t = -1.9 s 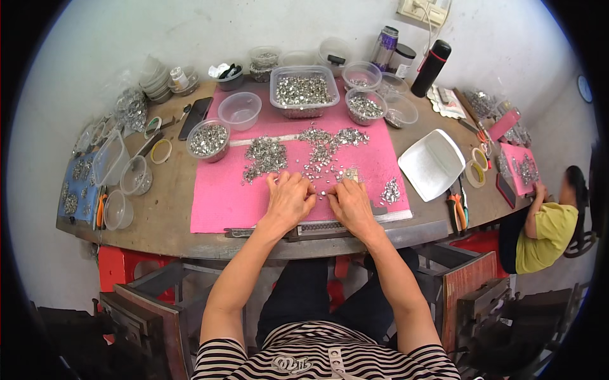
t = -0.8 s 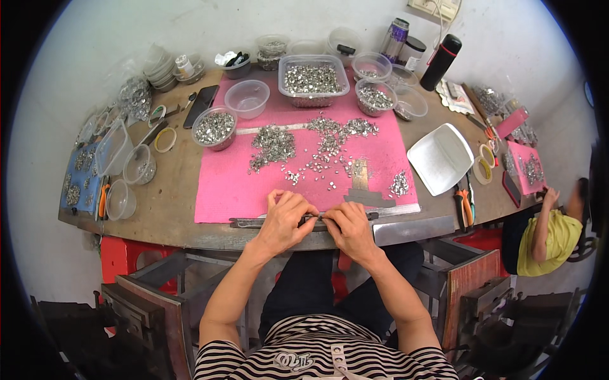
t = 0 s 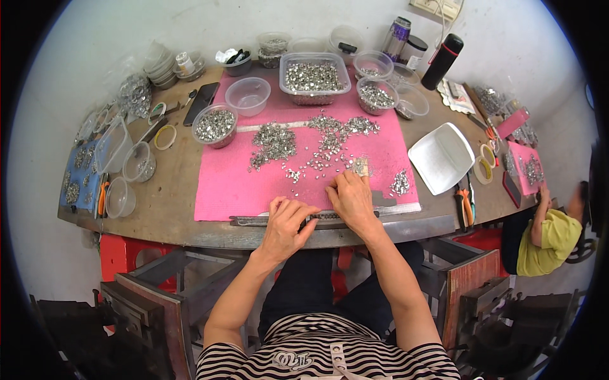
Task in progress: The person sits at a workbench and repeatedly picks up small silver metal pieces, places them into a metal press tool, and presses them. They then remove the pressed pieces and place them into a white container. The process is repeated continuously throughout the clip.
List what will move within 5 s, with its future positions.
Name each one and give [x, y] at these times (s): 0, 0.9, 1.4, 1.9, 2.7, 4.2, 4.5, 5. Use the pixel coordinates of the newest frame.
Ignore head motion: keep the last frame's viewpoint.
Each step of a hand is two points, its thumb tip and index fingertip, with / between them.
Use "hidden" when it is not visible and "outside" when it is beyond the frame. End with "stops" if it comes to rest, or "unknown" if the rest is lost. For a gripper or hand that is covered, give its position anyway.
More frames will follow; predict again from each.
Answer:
left hand: [315, 220]/[316, 213] [313, 213]/[313, 209] [306, 186]/[305, 181] [318, 174]/[315, 172] [310, 219]/[309, 215] [310, 186]/[309, 181] [320, 186]/[318, 183] [320, 183]/[319, 181]
right hand: [330, 188]/[334, 185] [337, 184]/[340, 182] [338, 194]/[340, 191] [336, 186]/[337, 182] [333, 214]/[334, 211] [340, 191]/[343, 188] [341, 211]/[343, 209] [335, 210]/[337, 207]

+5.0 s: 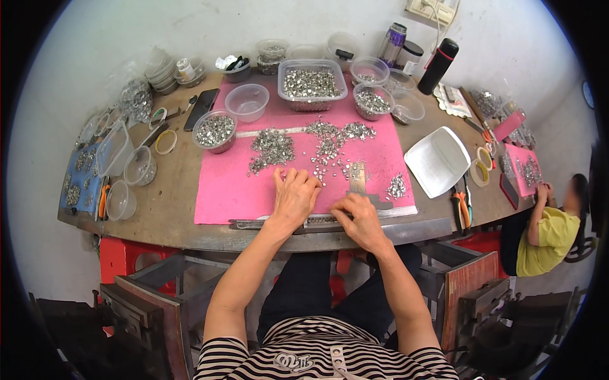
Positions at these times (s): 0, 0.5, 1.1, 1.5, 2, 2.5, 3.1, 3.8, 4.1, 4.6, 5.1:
left hand: [318, 188]/[317, 185] [328, 215]/[326, 212] [318, 206]/[318, 201] [299, 171]/[296, 169] [311, 189]/[310, 186] [339, 220]/[338, 217] [320, 185]/[320, 181] [325, 186]/[323, 182] [347, 222]/[345, 217] [337, 219]/[336, 213] [315, 216]/[311, 209]
right hand: [333, 213]/[335, 211] [334, 192]/[336, 189] [344, 222]/[343, 217] [324, 181]/[324, 175] [332, 187]/[333, 183] [330, 188]/[333, 184] [348, 220]/[347, 215] [348, 174]/[351, 174] [357, 192]/[358, 192] [353, 218]/[354, 215] [348, 219]/[353, 212]

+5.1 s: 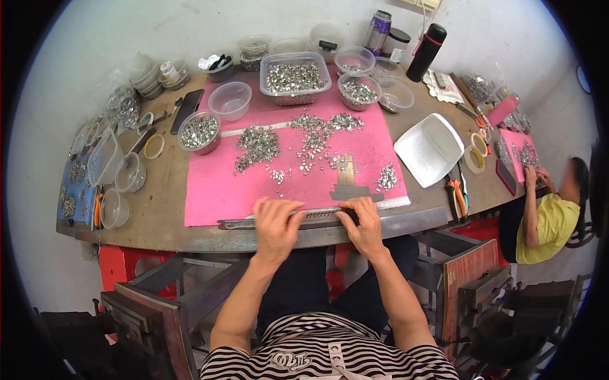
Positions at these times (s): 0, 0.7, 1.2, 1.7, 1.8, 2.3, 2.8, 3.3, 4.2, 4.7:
long slotted metal press tool: [308, 218] [315, 220] [330, 219] [321, 222] stops
left hand: [303, 212]/[300, 205] [240, 241]/[233, 223] [323, 226]/[325, 206] [323, 229]/[326, 216] [327, 224]/[329, 211] [330, 136]/[326, 135] [340, 134]/[337, 131] [320, 199]/[321, 197] [329, 217]/[330, 213] [333, 221]/[333, 216]
right hand: [338, 214]/[343, 206] [364, 211]/[364, 205] [360, 220]/[362, 212] [368, 174]/[368, 169] [368, 141]/[370, 138] [357, 134]/[363, 133] [357, 190]/[359, 190] [344, 219]/[346, 216] [357, 216]/[354, 211] [357, 216]/[355, 212]

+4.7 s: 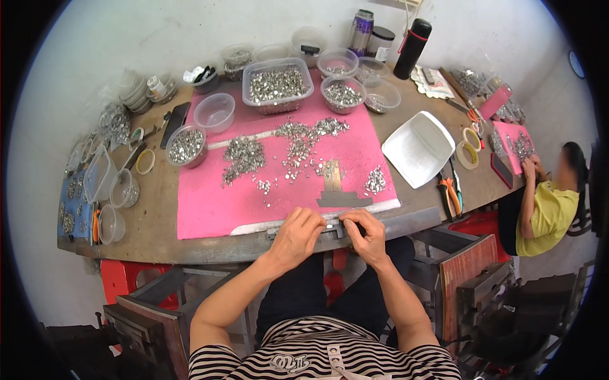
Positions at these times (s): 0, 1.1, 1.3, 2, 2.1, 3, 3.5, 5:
left hand: [321, 229]/[321, 224] [299, 145]/[297, 142] [298, 139]/[295, 137] [298, 203]/[301, 201] [300, 203]/[301, 200] [308, 221]/[308, 218] [313, 229]/[314, 225] [330, 188]/[331, 184]
right hand: [346, 222]/[344, 219] [318, 146]/[318, 142] [319, 147]/[320, 143] [329, 206]/[331, 204] [329, 221]/[331, 219] [339, 223]/[337, 216] [346, 217]/[343, 213] [355, 205]/[350, 197]

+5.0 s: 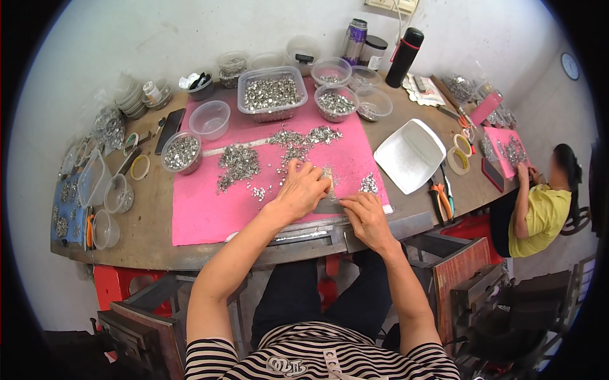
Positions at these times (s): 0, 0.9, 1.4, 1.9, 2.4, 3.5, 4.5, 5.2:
left hand: [323, 194]/[323, 190] [300, 219]/[298, 217] [309, 232]/[308, 229] [311, 235]/[310, 231] [312, 241]/[311, 232] [307, 243]/[304, 226] stops
right hand: [347, 211]/[343, 202] [329, 202]/[333, 196] [341, 218]/[342, 215] [324, 232]/[324, 228] [322, 233]/[323, 229] [327, 188]/[329, 186] [322, 231]/[324, 228] [322, 237]/[321, 233]

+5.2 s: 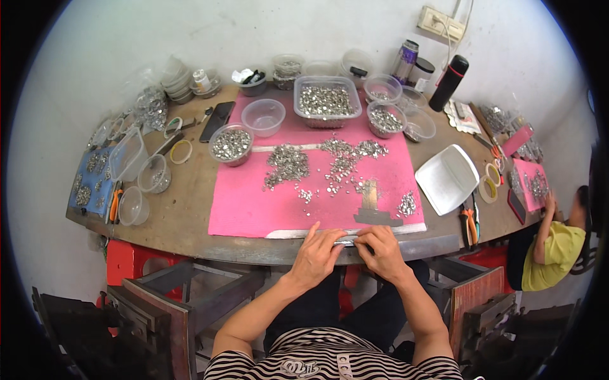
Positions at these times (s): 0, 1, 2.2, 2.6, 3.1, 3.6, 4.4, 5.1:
long slotted metal press tool: [344, 241] [332, 241] [332, 241] [332, 241] [324, 241] stops
left hand: [340, 247]/[343, 234] [300, 181]/[299, 177] [316, 215]/[313, 211] [310, 221]/[311, 217] [310, 228]/[313, 224] [310, 226]/[310, 222] [317, 244]/[316, 239] [318, 242]/[318, 237]
right hand: [358, 246]/[359, 242] [335, 198]/[333, 196] [351, 218]/[352, 215] [336, 240]/[337, 236] [330, 241]/[332, 237] [327, 244]/[328, 240] [335, 221]/[337, 218] [335, 240]/[336, 237]

